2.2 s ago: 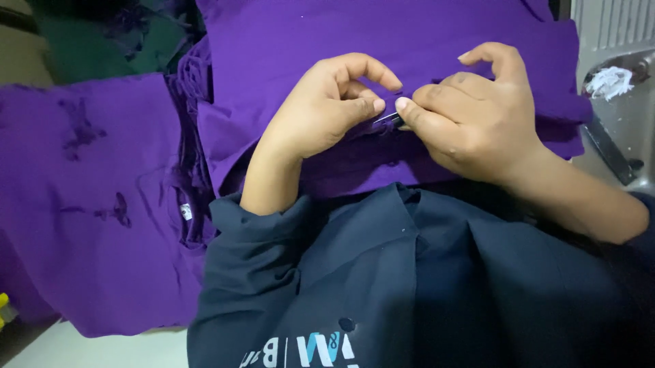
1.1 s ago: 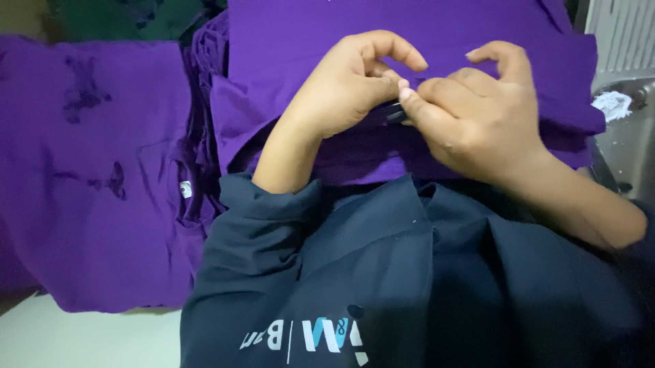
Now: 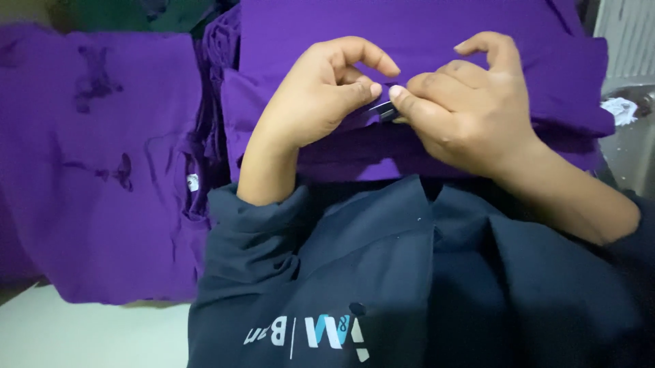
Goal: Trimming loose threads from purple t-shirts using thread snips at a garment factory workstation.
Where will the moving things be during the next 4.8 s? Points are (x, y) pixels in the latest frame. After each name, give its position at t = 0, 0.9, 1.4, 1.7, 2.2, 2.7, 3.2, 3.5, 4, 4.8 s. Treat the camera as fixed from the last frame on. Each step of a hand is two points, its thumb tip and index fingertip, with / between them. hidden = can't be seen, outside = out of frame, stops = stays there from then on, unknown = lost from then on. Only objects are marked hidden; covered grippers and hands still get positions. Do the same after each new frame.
black thread snips: (388, 109) (417, 111) (395, 109) (394, 110) (395, 112) (390, 115) (371, 113) (364, 112) (365, 110) (357, 118)
purple t-shirt: (411, 77) (407, 80) (408, 79) (408, 78) (405, 80) (405, 80) (405, 76) (394, 74) (380, 76) (384, 77)
left hand: (376, 86)/(391, 78) (371, 90)/(388, 84) (375, 91)/(390, 83) (382, 92)/(395, 85) (378, 94)/(391, 83) (378, 92)/(390, 84) (366, 95)/(378, 79) (337, 102)/(352, 87) (332, 99)/(348, 88) (337, 103)/(357, 93)
right hand: (398, 86)/(403, 99) (423, 125)/(434, 91) (405, 105)/(419, 99) (403, 104)/(414, 101) (416, 91)/(411, 107) (403, 96)/(410, 107) (380, 90)/(399, 112) (372, 95)/(381, 102) (371, 91)/(382, 97) (365, 100)/(374, 108)

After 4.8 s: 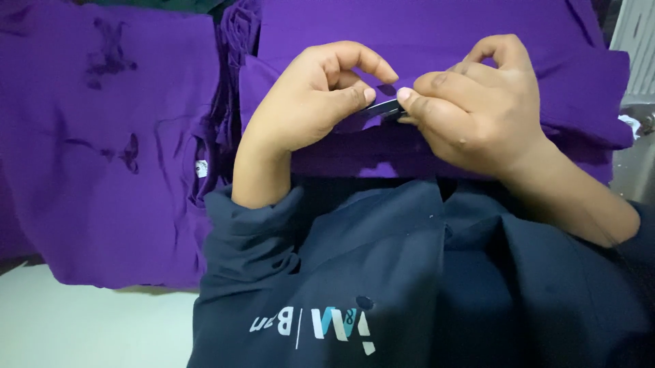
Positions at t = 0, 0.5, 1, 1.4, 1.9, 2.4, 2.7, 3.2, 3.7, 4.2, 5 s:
black thread snips: (391, 108) (392, 109) (372, 114) (359, 108) (362, 117) (355, 127) (349, 128) (342, 119) (355, 120) (357, 126) (345, 140)
purple t-shirt: (422, 68) (417, 70) (419, 70) (404, 67) (381, 80) (383, 77) (383, 78) (374, 74) (362, 85) stops
left hand: (370, 92)/(393, 83) (368, 92)/(391, 83) (369, 89)/(390, 76) (353, 91)/(360, 73) (333, 112)/(346, 100) (339, 111)/(353, 102) (338, 109)/(351, 97) (312, 128)/(319, 107) (313, 131)/(326, 112) (317, 132)/(331, 115) (327, 133)/(342, 116)
right hand: (401, 91)/(409, 99) (405, 86)/(409, 102) (383, 92)/(386, 107) (373, 85)/(374, 102) (371, 91)/(384, 111) (361, 107)/(372, 117) (350, 106)/(372, 124) (350, 94)/(364, 111) (360, 107)/(369, 111) (363, 110)/(370, 115) (351, 127)/(360, 131)

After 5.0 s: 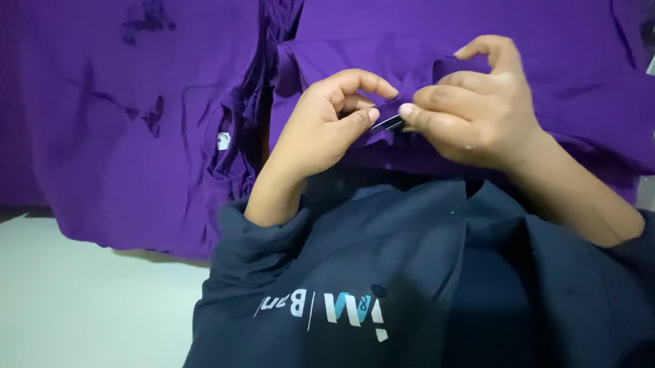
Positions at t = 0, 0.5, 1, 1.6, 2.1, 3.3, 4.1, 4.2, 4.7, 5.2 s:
black thread snips: (392, 123) (386, 125) (376, 121) (380, 129) (377, 132) (368, 141) (376, 131) (376, 132) (370, 140) (374, 140)
left hand: (374, 113)/(393, 97) (382, 105)/(392, 90) (361, 119)/(361, 98) (355, 130)/(365, 117) (360, 128)/(369, 117) (363, 125)/(372, 116) (353, 133)/(363, 118) (355, 132)/(366, 116) (362, 130)/(371, 120) (365, 128)/(372, 115)
right hand: (401, 110)/(409, 116) (391, 106)/(406, 121) (379, 105)/(399, 119) (385, 111)/(393, 121) (386, 112)/(394, 120) (376, 121)/(388, 131) (381, 112)/(395, 125) (381, 115)/(394, 126) (379, 123)/(388, 129) (384, 125)/(389, 129)

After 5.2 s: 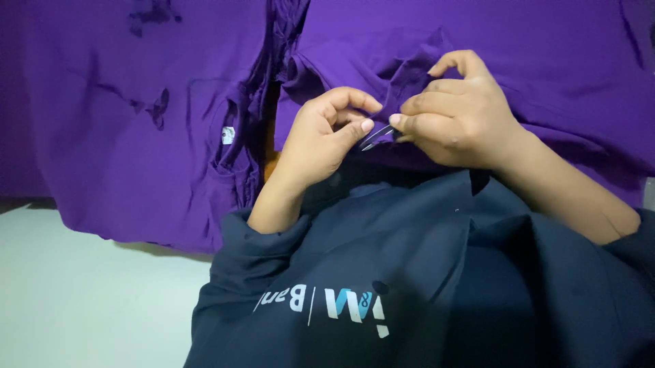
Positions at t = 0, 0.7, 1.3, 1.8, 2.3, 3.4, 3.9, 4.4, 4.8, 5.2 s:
black thread snips: (381, 136) (493, 82) outside outside outside (597, 143) (572, 140) (546, 140) (514, 133) (521, 132)
purple t-shirt: (422, 76) (435, 78) (522, 97) (492, 99) (511, 93) (529, 88) (519, 90) (513, 93) (522, 90) (524, 92)
left hand: (372, 124)/(379, 111) (327, 94)/(329, 80) (403, 152)/(404, 148) outside (535, 204)/(574, 176) (562, 132)/(533, 152) (545, 143)/(544, 134) (544, 150)/(533, 147) (531, 151)/(522, 145) (486, 139)/(480, 145)
right hand: (392, 121)/(396, 125) (474, 100)/(503, 69) outside (606, 160)/(626, 156) outside (592, 165)/(591, 135) (572, 148)/(570, 141) (543, 150)/(548, 138) (513, 148)/(520, 137) (515, 143)/(514, 133)

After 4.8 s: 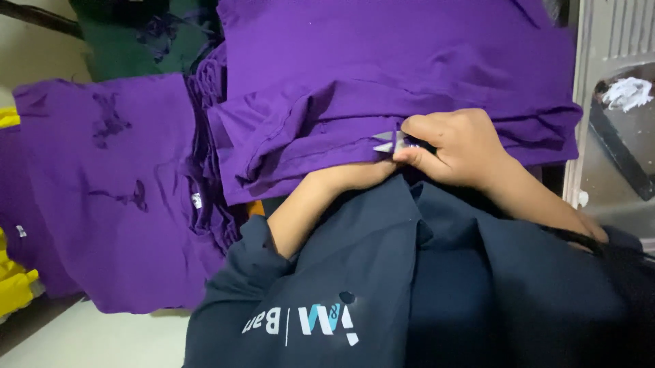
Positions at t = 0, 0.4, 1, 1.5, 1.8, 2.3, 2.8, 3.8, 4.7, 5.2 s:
black thread snips: (399, 141) (405, 138) (392, 145) (382, 148) (372, 147) (352, 156) (350, 155) (322, 159) (320, 162) (315, 169)
purple t-shirt: (394, 102) (397, 103) (390, 104) (389, 105) (393, 103) (387, 107) (390, 107) (376, 108) stops
left hand: (418, 152)/(420, 146) (378, 152)/(384, 157) (386, 148)/(390, 145) (388, 156)/(390, 148) (391, 153)/(392, 144) (355, 166)/(357, 158) (342, 164)/(342, 161) (299, 169)/(307, 178) (314, 177)/(316, 183) (326, 184)/(324, 176)
right hand: (398, 155)/(411, 141) (400, 150)/(404, 139) (390, 156)/(400, 144) (382, 157)/(391, 147) (373, 158)/(383, 144) (353, 163)/(360, 157) (351, 166)/(357, 152) (322, 166)/(329, 161) (319, 172)/(325, 159) (317, 178)/(322, 165)

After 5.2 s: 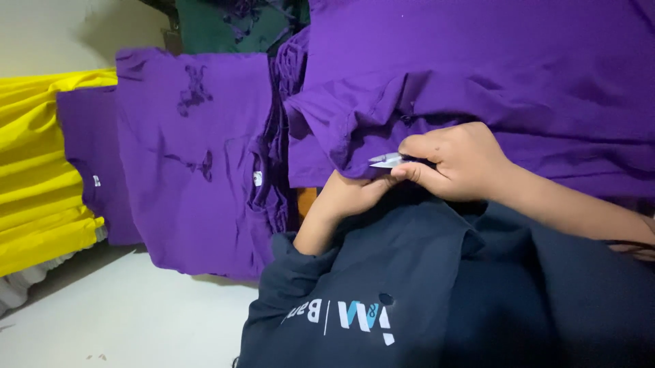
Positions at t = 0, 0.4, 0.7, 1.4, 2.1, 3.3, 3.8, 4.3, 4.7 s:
black thread snips: (395, 160) (408, 155) hidden hidden outside hidden hidden outside outside
purple t-shirt: (471, 104) (472, 98) (522, 80) (615, 105) (593, 115) (540, 81) (490, 101) (613, 50) (613, 50)
left hand: (402, 178)/(399, 170) (405, 182)/(400, 171) (340, 182)/(319, 181) (274, 146)/(273, 142) (303, 196)/(302, 190) (404, 178)/(413, 134) (306, 155)/(295, 161) (382, 146)/(375, 90) (601, 153)/(638, 113)
right hand: (396, 170)/(401, 157) (413, 157)/(414, 153) outside outside outside unknown

